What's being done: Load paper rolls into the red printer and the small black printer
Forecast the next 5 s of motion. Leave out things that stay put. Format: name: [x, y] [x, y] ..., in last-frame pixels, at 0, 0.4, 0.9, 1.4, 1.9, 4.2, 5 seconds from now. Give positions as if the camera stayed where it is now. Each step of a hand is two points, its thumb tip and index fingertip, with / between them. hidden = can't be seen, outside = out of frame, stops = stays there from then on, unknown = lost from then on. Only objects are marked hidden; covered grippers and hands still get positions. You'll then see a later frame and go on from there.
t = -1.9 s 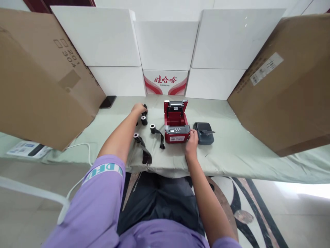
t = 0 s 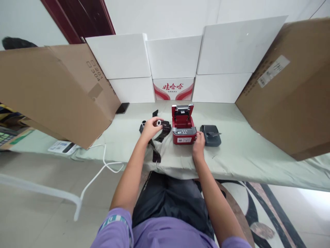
red printer: [184, 130] [184, 130] [184, 130] [184, 130] [184, 130] [206, 111] [204, 112]
small black printer: [210, 135] [210, 135] [210, 135] [210, 135] [210, 135] [210, 135] [203, 133]
black paper roll with long tail: [158, 124] [162, 121] [168, 121] [182, 122] [183, 127] hidden hidden
left hand: [163, 125]/[163, 121] [165, 117]/[162, 116] [176, 123]/[174, 116] [185, 123]/[187, 117] [187, 121]/[186, 126] [206, 119]/[201, 102] unknown
right hand: [199, 133]/[195, 133] [199, 133]/[195, 133] [198, 133]/[195, 133] [198, 133]/[195, 133] [198, 134]/[195, 134] [206, 117]/[209, 108] [212, 125]/[207, 123]

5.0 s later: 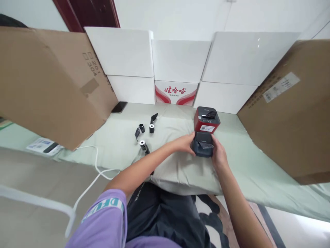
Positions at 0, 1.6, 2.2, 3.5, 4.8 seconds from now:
small black printer: [203, 144] [179, 140] [180, 137] [177, 137] [177, 137]
right hand: [214, 137]/[208, 133] [191, 134]/[187, 131] [188, 125]/[183, 124] [180, 134]/[180, 132] [185, 131]/[183, 128]

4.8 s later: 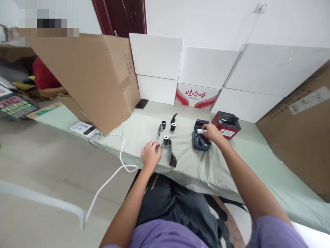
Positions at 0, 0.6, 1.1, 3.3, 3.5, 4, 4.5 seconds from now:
black paper roll with short tail: [173, 127] [173, 127] [173, 127] [201, 135] [200, 136] hidden hidden
white paper roll with black tail: [202, 132] [179, 124] [173, 126] [171, 131] stops
right hand: [205, 134]/[202, 130] [178, 127]/[177, 122] [172, 124]/[172, 122] [203, 131]/[205, 128] [205, 125]/[208, 121] [205, 138]/[204, 131] [203, 141]/[207, 136]

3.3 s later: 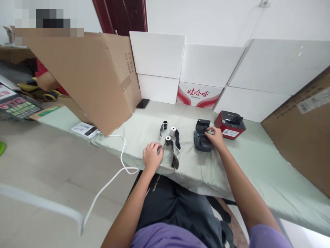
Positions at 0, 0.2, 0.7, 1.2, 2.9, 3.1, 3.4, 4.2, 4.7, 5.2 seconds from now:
red printer: [230, 125] [230, 125] [230, 125] [230, 125] [226, 123] [216, 120] [203, 131] [200, 133] stops
small black printer: [203, 138] [203, 137] [203, 141] [202, 141] [243, 152] stops
left hand: [160, 149]/[162, 147] [160, 149]/[162, 147] [160, 149]/[162, 147] [160, 149]/[162, 147] [225, 120]/[224, 117] [209, 118]/[210, 114] [196, 129]/[196, 126] [193, 132]/[191, 122] [193, 124]/[195, 119] [197, 130]/[200, 130]
right hand: [205, 131]/[208, 128] [207, 125]/[211, 121] [208, 138]/[207, 131] [205, 141]/[210, 136] [236, 118]/[233, 125] [226, 116]/[221, 124] [213, 125]/[207, 135] [216, 133]/[209, 134] stops

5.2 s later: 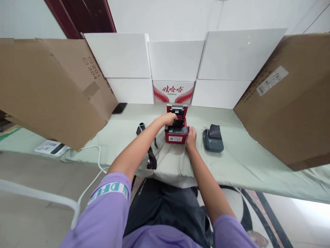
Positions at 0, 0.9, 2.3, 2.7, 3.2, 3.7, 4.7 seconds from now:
black paper roll with long tail: [177, 123] [147, 122] stops
black paper roll with dark core: [142, 127] hidden [176, 124] [176, 126] [177, 123] hidden hidden
left hand: [173, 126]/[176, 126] [152, 126]/[148, 121] [177, 121]/[174, 120] [174, 121]/[173, 122] [178, 122]/[178, 124] [173, 121]/[175, 118] [170, 124]/[170, 115]
right hand: [191, 127]/[186, 129] [191, 127]/[186, 129] [190, 127]/[186, 130] [192, 126]/[187, 128] [189, 106]/[186, 106] [186, 125]/[186, 118] [186, 126]/[185, 119]

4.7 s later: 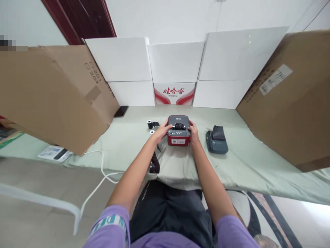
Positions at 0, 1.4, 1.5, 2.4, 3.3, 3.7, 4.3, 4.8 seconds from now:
red printer: [178, 131] [179, 130] [180, 130] [203, 119] stops
small black printer: [217, 141] [217, 141] [217, 141] [217, 141] [181, 139] [181, 143] stops
left hand: [172, 126]/[171, 117] [180, 142]/[174, 125] [181, 141]/[175, 124] [204, 136]/[195, 118] [175, 145]/[175, 138] [176, 146]/[173, 139] [178, 147]/[174, 140] [180, 148]/[174, 140]
right hand: [188, 127]/[187, 121] [179, 140]/[181, 124] [181, 139]/[183, 121] [212, 127]/[230, 120] [176, 145]/[191, 131] [187, 145]/[195, 136] [186, 146]/[192, 136] [185, 146]/[191, 136]

